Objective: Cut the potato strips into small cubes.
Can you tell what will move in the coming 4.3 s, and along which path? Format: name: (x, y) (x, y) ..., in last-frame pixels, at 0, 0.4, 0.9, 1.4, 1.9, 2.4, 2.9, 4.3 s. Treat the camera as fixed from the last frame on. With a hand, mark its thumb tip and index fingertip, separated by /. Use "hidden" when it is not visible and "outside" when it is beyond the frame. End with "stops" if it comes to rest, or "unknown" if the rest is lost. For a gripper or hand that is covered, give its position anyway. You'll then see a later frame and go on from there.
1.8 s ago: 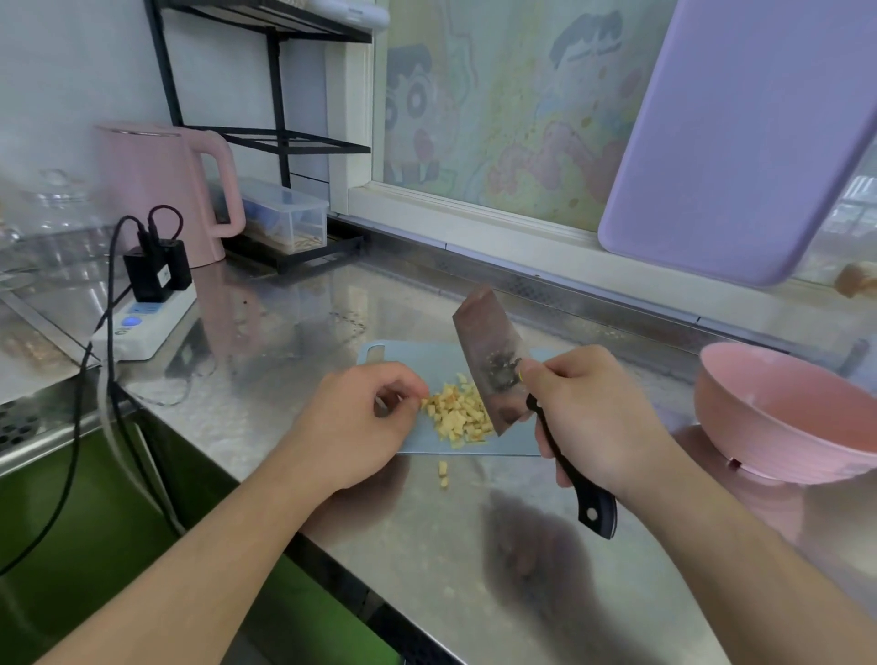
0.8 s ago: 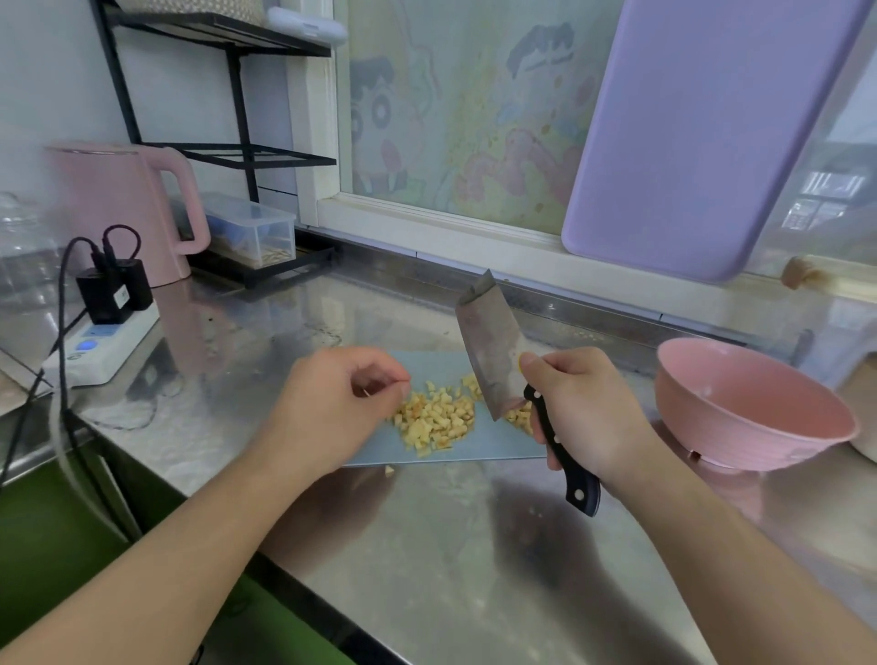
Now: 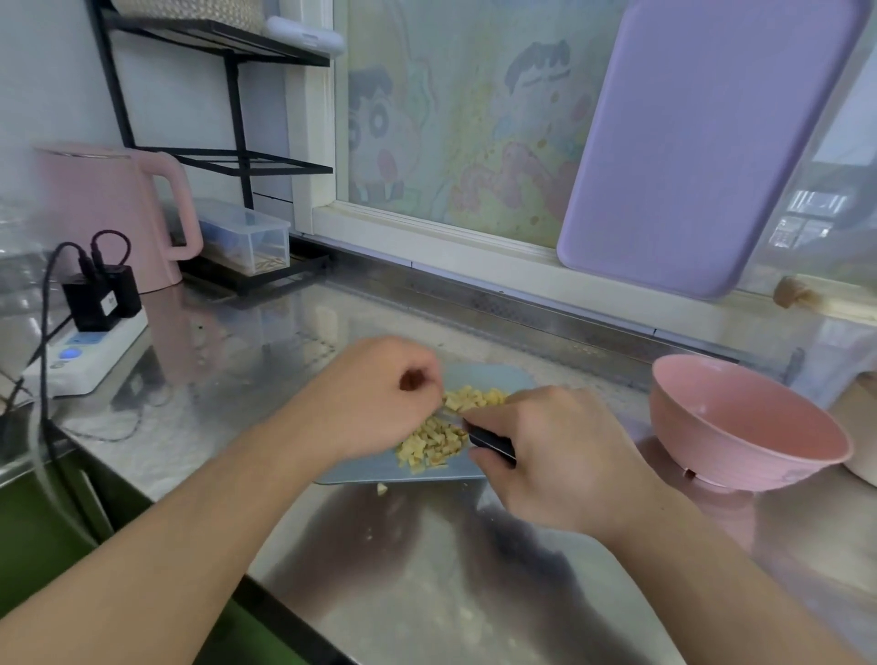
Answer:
cleaver with black handle: (463, 426) (459, 434) (466, 429) (458, 425) (460, 427) (453, 429) (453, 428) (488, 388)
left hand: (428, 385)/(441, 399) (457, 401)/(454, 397) (487, 408)/(464, 402) (462, 340)/(456, 369) (450, 360)/(439, 395) (433, 356)/(422, 402) (432, 352)/(414, 402) (385, 498)/(391, 492)
right hand: (478, 452)/(505, 455) (482, 456)/(520, 460) (478, 456)/(512, 454) (483, 452)/(517, 453) (487, 451)/(521, 462) (487, 454)/(519, 465) (485, 455)/(517, 466) (510, 417)/(543, 438)

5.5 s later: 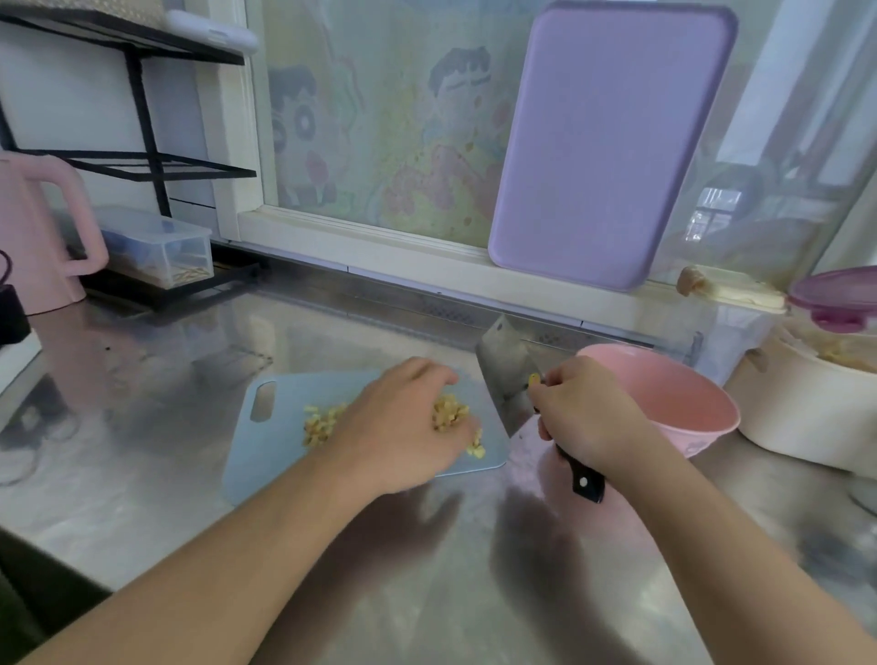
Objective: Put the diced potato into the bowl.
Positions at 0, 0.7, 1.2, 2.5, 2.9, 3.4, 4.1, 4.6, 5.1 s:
cleaver with black handle: (521, 395) (518, 437) (497, 441) (475, 425) (476, 427) (483, 423) (547, 391) (728, 386) (747, 416)
small heap of diced potato: (451, 414) (457, 421) (445, 414) (453, 388) (451, 390) (459, 386) (516, 342) (687, 333) (711, 366)
left hand: (474, 408)/(458, 369) (469, 430)/(452, 372) (468, 416)/(413, 360) (381, 373)/(417, 346) (401, 336)/(414, 372) (403, 350)/(406, 375) (566, 362)/(535, 293) (734, 357)/(699, 285) (739, 373)/(733, 345)
right hand: (549, 391)/(551, 419) (549, 436)/(545, 474) (521, 436)/(520, 488) (495, 423)/(490, 454) (496, 428)/(489, 447) (504, 425)/(498, 440) (557, 392)/(548, 402) (741, 375)/(729, 388) (761, 410)/(757, 419)

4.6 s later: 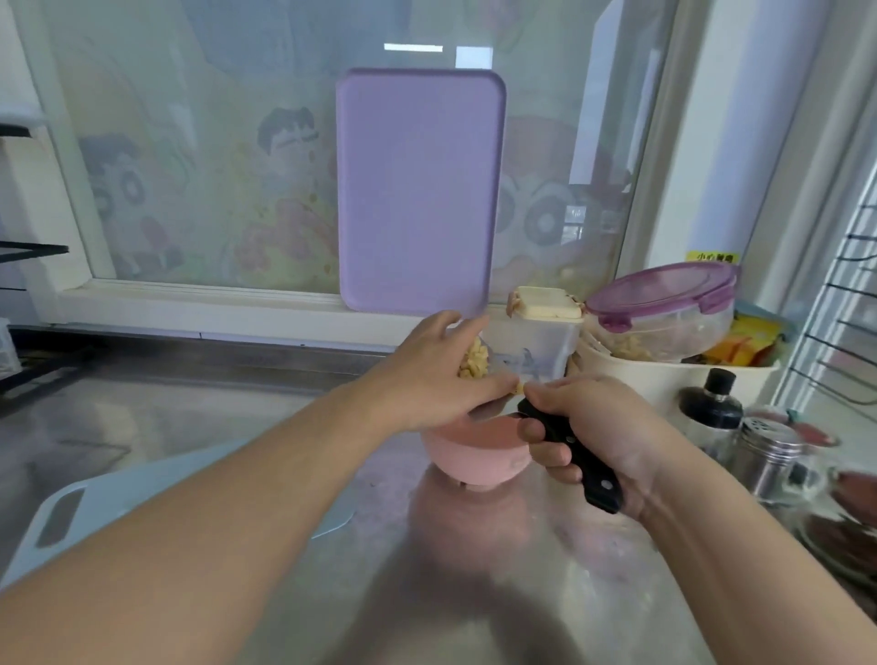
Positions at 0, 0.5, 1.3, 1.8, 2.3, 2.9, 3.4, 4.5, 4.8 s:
cleaver with black handle: (515, 403) (545, 425) (543, 433) (548, 421) (544, 418) (545, 417) (542, 422) (479, 416) (357, 467)
small heap of diced potato: (474, 361) (508, 384) hidden hidden hidden hidden hidden hidden hidden
left hand: (518, 375)/(494, 311) (537, 385)/(536, 359) (500, 381)/(510, 376) (488, 390)/(497, 400) (481, 362)/(502, 365) (498, 411)/(508, 404) (462, 393)/(479, 402) (354, 433)/(376, 408) (214, 481)/(217, 449)
right hand: (523, 391)/(516, 405) (554, 417)/(553, 425) (558, 429)/(557, 439) (565, 422)/(564, 427) (563, 423)/(560, 427) (559, 425)/(563, 433) (558, 424)/(560, 434) (509, 428)/(521, 451) (382, 465)/(398, 507)

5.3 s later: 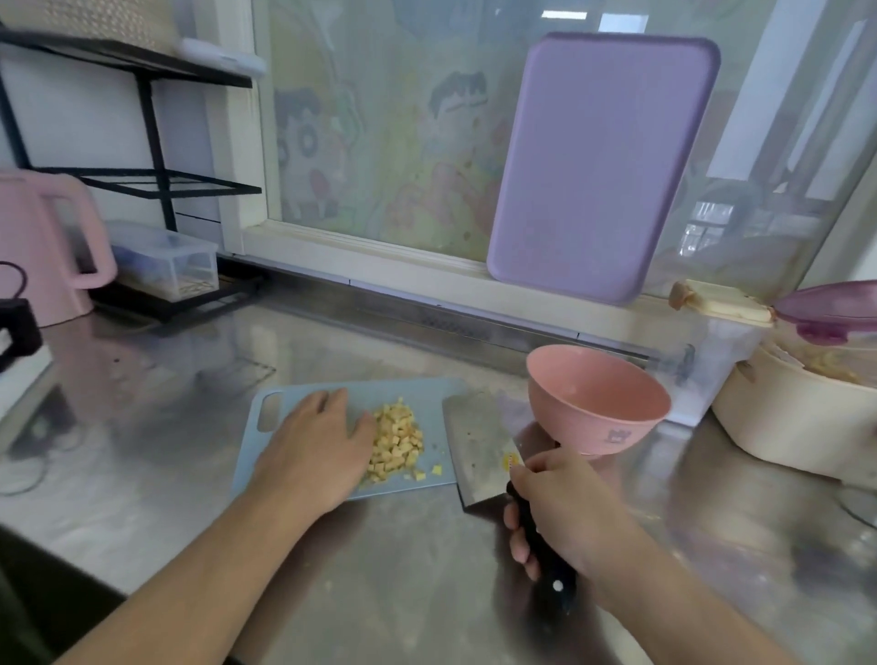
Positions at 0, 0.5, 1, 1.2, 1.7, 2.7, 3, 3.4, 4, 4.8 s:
cleaver with black handle: (493, 466) (440, 442) (444, 454) (446, 450) (461, 449) (564, 373) (674, 388) (668, 398) (670, 395) (675, 393)
large heap of diced potato: (392, 440) (401, 435) (422, 410) (430, 409) hidden hidden hidden hidden hidden (601, 407)
left hand: (366, 408)/(345, 389) (414, 406)/(385, 376) (435, 402)/(419, 380) (440, 399)/(431, 366) (452, 390)/(457, 399) (544, 312)/(550, 312) (646, 340)/(653, 341) (633, 358)/(642, 374) (603, 351)/(602, 370) (589, 354)/(628, 329)
right hand: (521, 469)/(519, 511) (456, 454)/(447, 479) (451, 453)/(439, 479) (449, 450)/(438, 473) (465, 447)/(451, 465) (567, 365)/(544, 378) (676, 378)/(672, 396) (674, 400)/(676, 408) (688, 399)/(694, 413) (692, 398)/(697, 415)

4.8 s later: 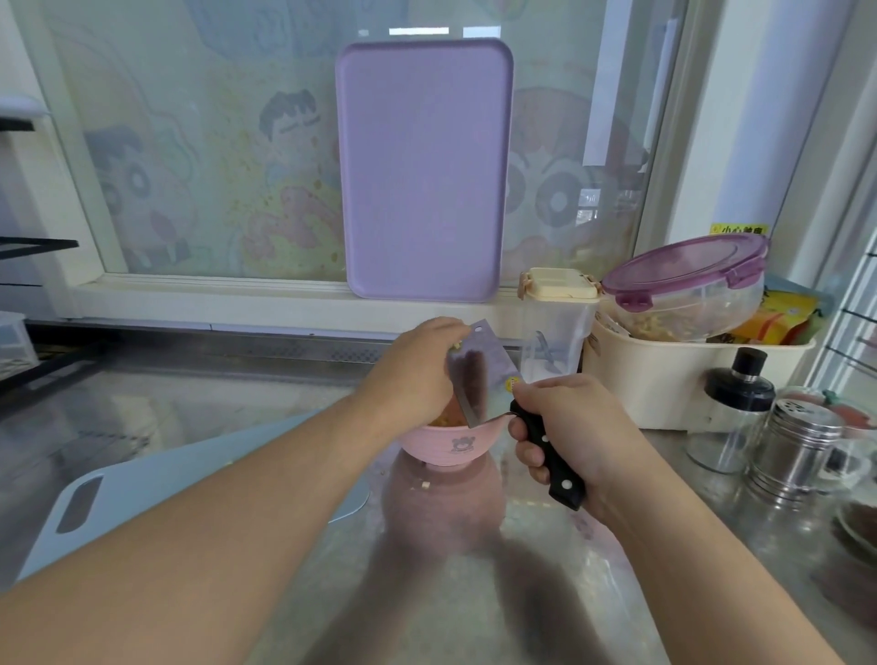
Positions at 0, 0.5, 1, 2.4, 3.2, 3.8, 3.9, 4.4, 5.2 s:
left hand: (428, 364)/(467, 330) (426, 367)/(440, 369) (423, 374)/(432, 363) (407, 480)/(401, 486) (393, 493)/(391, 500) (383, 494)/(397, 501) (381, 496)/(396, 499) (393, 488)/(398, 480) (439, 377)/(438, 362)

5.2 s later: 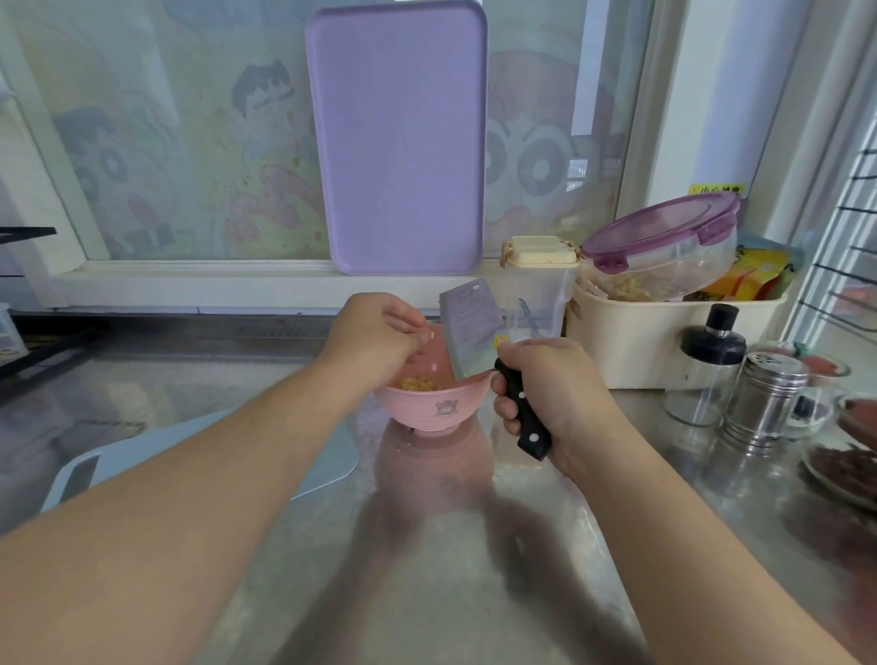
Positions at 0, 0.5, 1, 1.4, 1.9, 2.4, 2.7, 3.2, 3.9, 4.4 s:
cleaver with black handle: (485, 346) (485, 344) (471, 343) (470, 343) (352, 388) (280, 468) (268, 471) (258, 475) (254, 483) (240, 490)
left hand: (422, 345)/(421, 331) (403, 342)/(417, 323) (411, 279)/(416, 298) (388, 287)/(400, 298) (211, 355)/(222, 366) (174, 477)/(188, 432) (169, 503)/(186, 427) (182, 514)/(195, 430) (191, 522)/(190, 444) (184, 504)/(194, 435)
right hand: (501, 354)/(502, 364) (500, 351)/(502, 362) (486, 347)/(484, 366) (487, 352)/(485, 373) (376, 386)/(390, 435) (306, 456)/(307, 496) (297, 457)/(308, 497) (289, 459)/(303, 492) (287, 472)/(292, 484) (262, 481)/(280, 502)

